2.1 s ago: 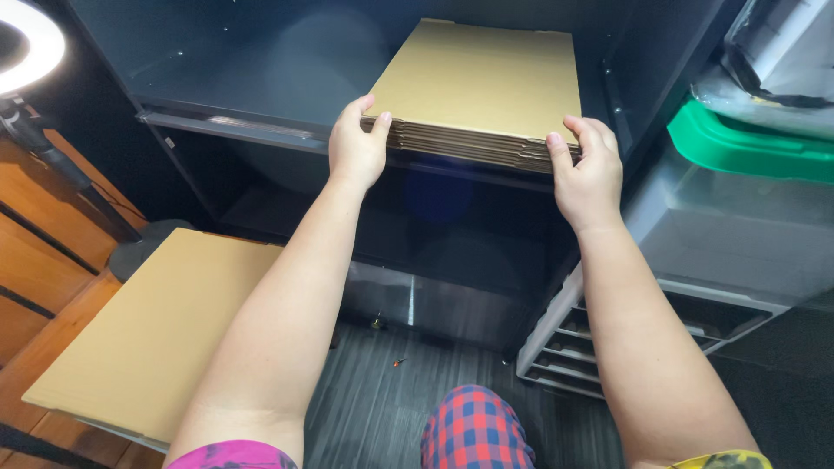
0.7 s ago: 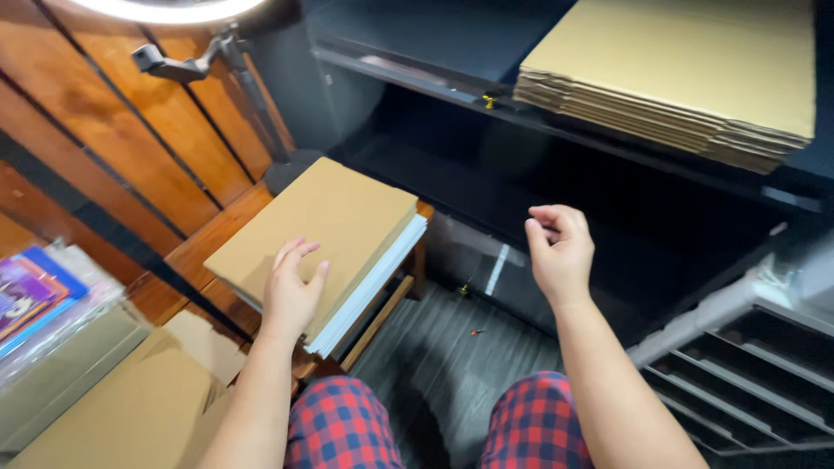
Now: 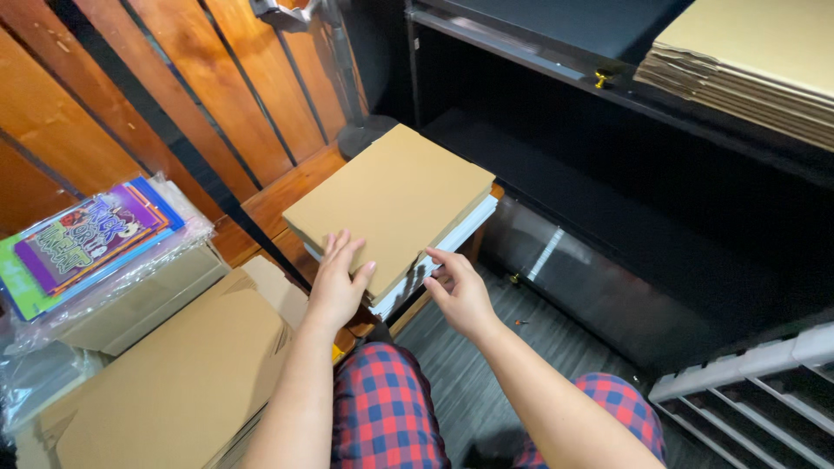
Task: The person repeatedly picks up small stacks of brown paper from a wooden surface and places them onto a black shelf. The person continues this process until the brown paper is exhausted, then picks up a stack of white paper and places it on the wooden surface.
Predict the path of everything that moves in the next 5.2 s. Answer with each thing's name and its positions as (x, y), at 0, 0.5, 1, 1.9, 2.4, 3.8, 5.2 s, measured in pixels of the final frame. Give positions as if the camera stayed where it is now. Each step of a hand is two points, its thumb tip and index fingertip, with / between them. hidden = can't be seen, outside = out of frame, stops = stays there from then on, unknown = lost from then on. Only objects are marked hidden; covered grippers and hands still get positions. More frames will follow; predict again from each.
flat brown cardboard sheet: (391, 205) (391, 205) (391, 205) (391, 199) (387, 203) (394, 207) outside
left hand: (374, 266)/(363, 242) (372, 265)/(362, 242) (370, 255)/(361, 241) (316, 211)/(294, 202) (323, 243)/(297, 237) (338, 278)/(318, 260) (699, 85)/(663, 40)
right hand: (427, 282)/(428, 251) (414, 279)/(415, 246) (411, 290)/(412, 244) (402, 287)/(423, 251) (420, 278)/(447, 241) (469, 251)/(475, 229) outside

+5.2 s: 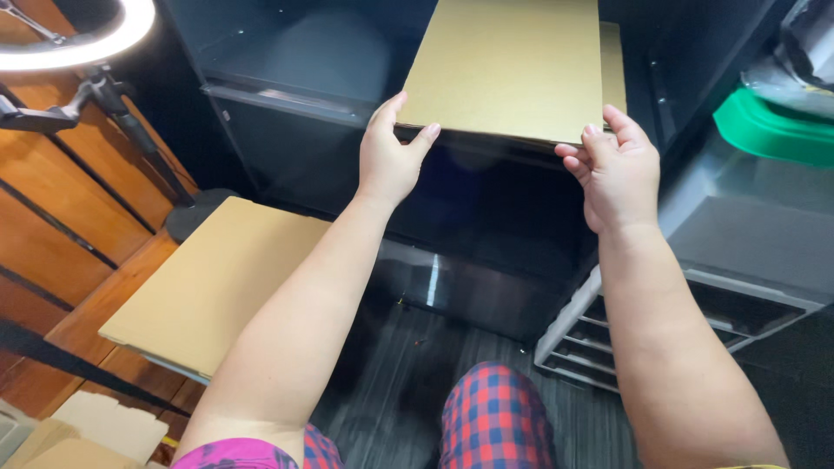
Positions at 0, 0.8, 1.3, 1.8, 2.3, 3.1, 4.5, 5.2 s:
flat brown cardboard sheet: (508, 63) (524, 71) (527, 63) (527, 60) (529, 61) (447, 79) stops
left hand: (434, 126)/(402, 95) (414, 110)/(419, 93) (431, 98)/(434, 90) (431, 96)/(438, 88) (433, 93)/(442, 86) (265, 294)/(254, 279) (208, 362)/(201, 344) (204, 361)/(200, 343)
right hand: (590, 127)/(606, 109) (586, 140)/(588, 119) (591, 124)/(592, 108) (592, 121)/(593, 105) (592, 119)/(592, 108) (466, 203)/(465, 195) (266, 371)/(248, 335) (264, 374)/(247, 336)

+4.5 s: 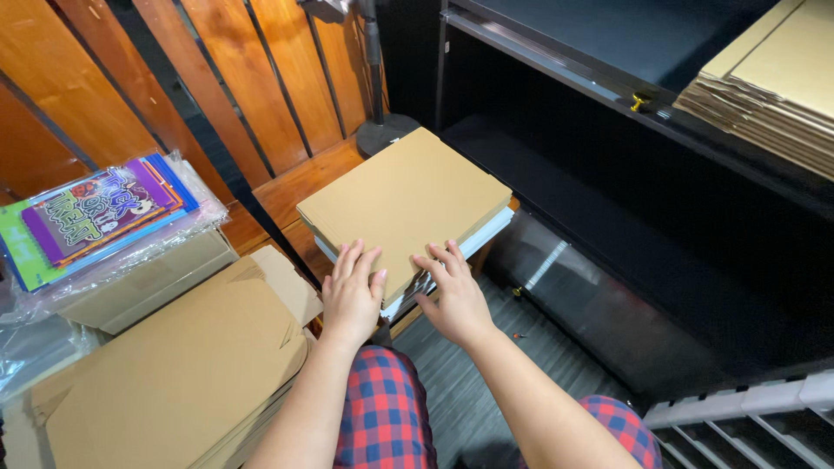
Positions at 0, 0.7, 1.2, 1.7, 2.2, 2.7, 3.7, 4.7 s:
left hand: (382, 270)/(378, 251) (381, 268)/(379, 250) (335, 211)/(314, 196) (326, 214)/(304, 202) (326, 244)/(300, 234) (347, 279)/(317, 269) (374, 273)/(362, 252) (377, 276)/(334, 251)
right hand: (419, 299)/(417, 261) (417, 301)/(416, 262) (429, 281)/(443, 254) (420, 285)/(438, 260) (434, 285)/(454, 258) (462, 269)/(471, 248) (464, 262)/(471, 243) (479, 262)/(498, 240)

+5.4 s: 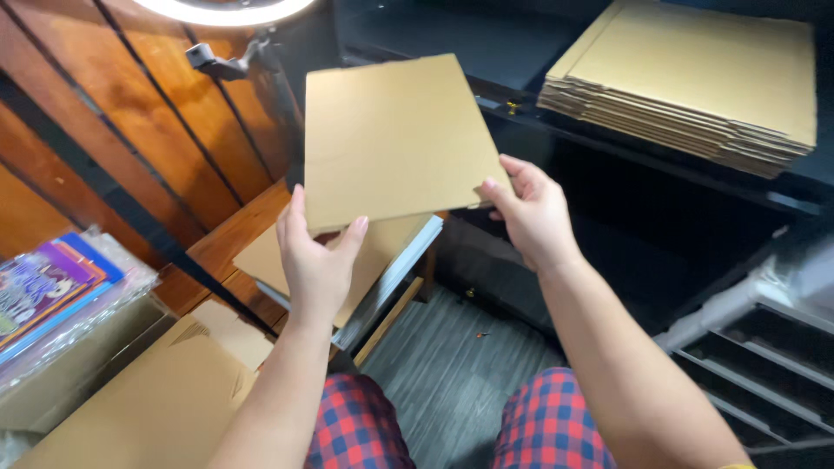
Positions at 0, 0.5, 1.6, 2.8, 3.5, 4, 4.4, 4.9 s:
flat brown cardboard sheet: (397, 138) (584, 44) (697, 55) (702, 53) (708, 50) (591, 60) stops
left hand: (364, 223)/(296, 191) (516, 116)/(472, 78) (614, 87)/(593, 68) (592, 80)/(590, 67) (580, 96)/(575, 58) (382, 273)/(371, 255) (335, 311)/(321, 292) (339, 307)/(322, 288)
right hand: (481, 180)/(496, 156) (629, 127)/(693, 87) (733, 125)/(785, 105) (751, 123)/(780, 107) (794, 123)/(824, 109) (561, 221)/(564, 214) (418, 274)/(417, 267) (354, 315)/(352, 288)

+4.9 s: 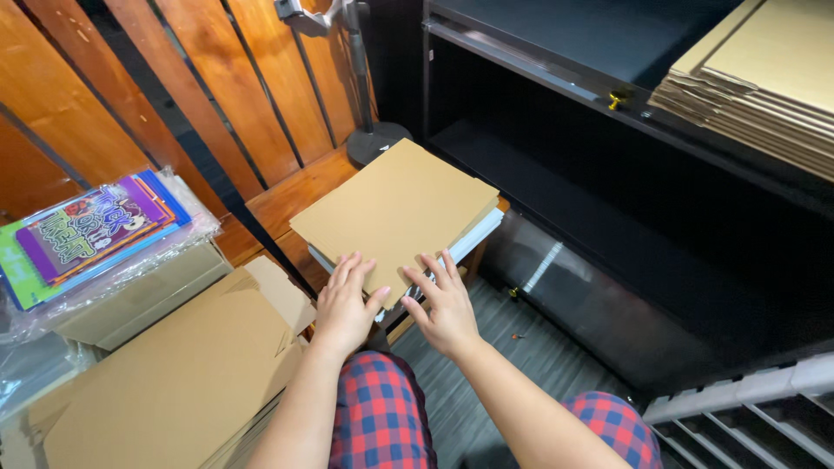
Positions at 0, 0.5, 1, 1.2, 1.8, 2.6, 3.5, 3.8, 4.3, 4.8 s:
left hand: (388, 286)/(373, 264) (388, 285)/(372, 264) (391, 279)/(375, 261) (391, 279)/(375, 259) (362, 247)/(346, 234) (327, 227)/(305, 219) (359, 267)/(322, 262) (362, 269)/(325, 257) (367, 266)/(337, 246) (366, 266)/(337, 246)
right hand: (403, 297)/(405, 270) (410, 302)/(402, 271) (410, 304)/(402, 272) (411, 304)/(402, 273) (407, 300)/(405, 272) (420, 277)/(446, 250) (465, 249)/(471, 237) (459, 259)/(474, 232) (462, 258)/(466, 237) (461, 259)/(464, 238)

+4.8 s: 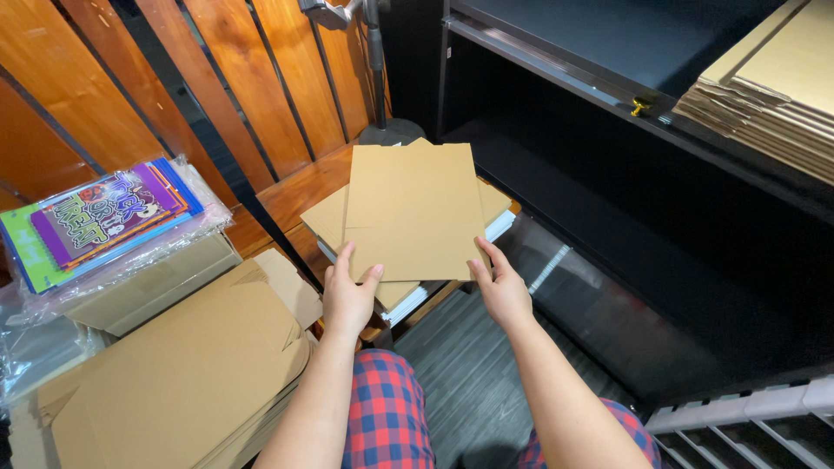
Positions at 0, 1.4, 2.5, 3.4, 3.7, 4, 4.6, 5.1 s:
flat brown cardboard sheet: (413, 211) (544, 101) outside outside outside outside outside outside
left hand: (378, 266)/(349, 245) (482, 191)/(414, 138) outside/(799, 37) (797, 91)/(775, 60) (795, 92)/(778, 60) (792, 89)/(774, 59) (775, 84)/(774, 55) (573, 192)/(574, 168)
right hand: (474, 263)/(477, 241) (637, 177)/(658, 152) outside outside outside outside outside outside

